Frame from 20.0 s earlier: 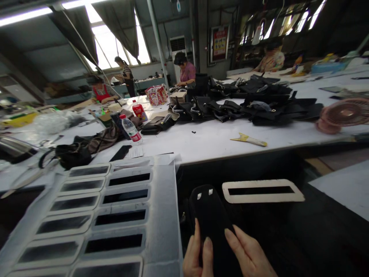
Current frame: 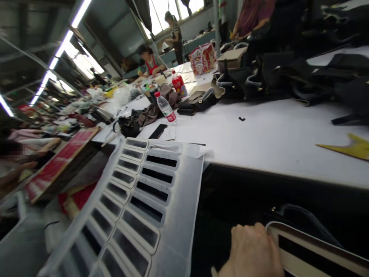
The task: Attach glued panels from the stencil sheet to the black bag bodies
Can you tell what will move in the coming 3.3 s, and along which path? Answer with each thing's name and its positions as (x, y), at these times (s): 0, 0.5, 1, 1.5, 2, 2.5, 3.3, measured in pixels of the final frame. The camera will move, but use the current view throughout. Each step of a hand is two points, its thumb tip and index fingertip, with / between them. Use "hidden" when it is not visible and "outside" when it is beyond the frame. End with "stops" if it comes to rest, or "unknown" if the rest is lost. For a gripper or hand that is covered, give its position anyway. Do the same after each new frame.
glued dark panel with pale border: (114, 266) (114, 266) (114, 266) outside outside outside hidden
left hand: (269, 239)/(263, 245) (145, 210)/(146, 202) (99, 266)/(95, 263) (98, 273)/(103, 272) outside unknown

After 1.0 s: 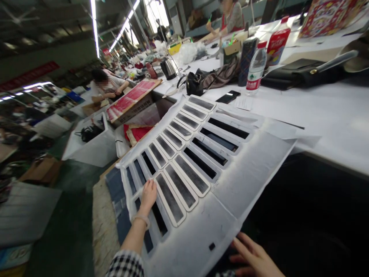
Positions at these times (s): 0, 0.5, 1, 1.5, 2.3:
glued dark panel with pale border: (169, 198) (168, 199) (152, 211) (262, 274) hidden
left hand: (158, 181)/(154, 178) (158, 185)/(160, 186) (148, 201)/(150, 197) unknown
right hand: (235, 237)/(231, 234) (218, 229)/(217, 234) (220, 231)/(218, 236) (264, 239)/(259, 236) unknown

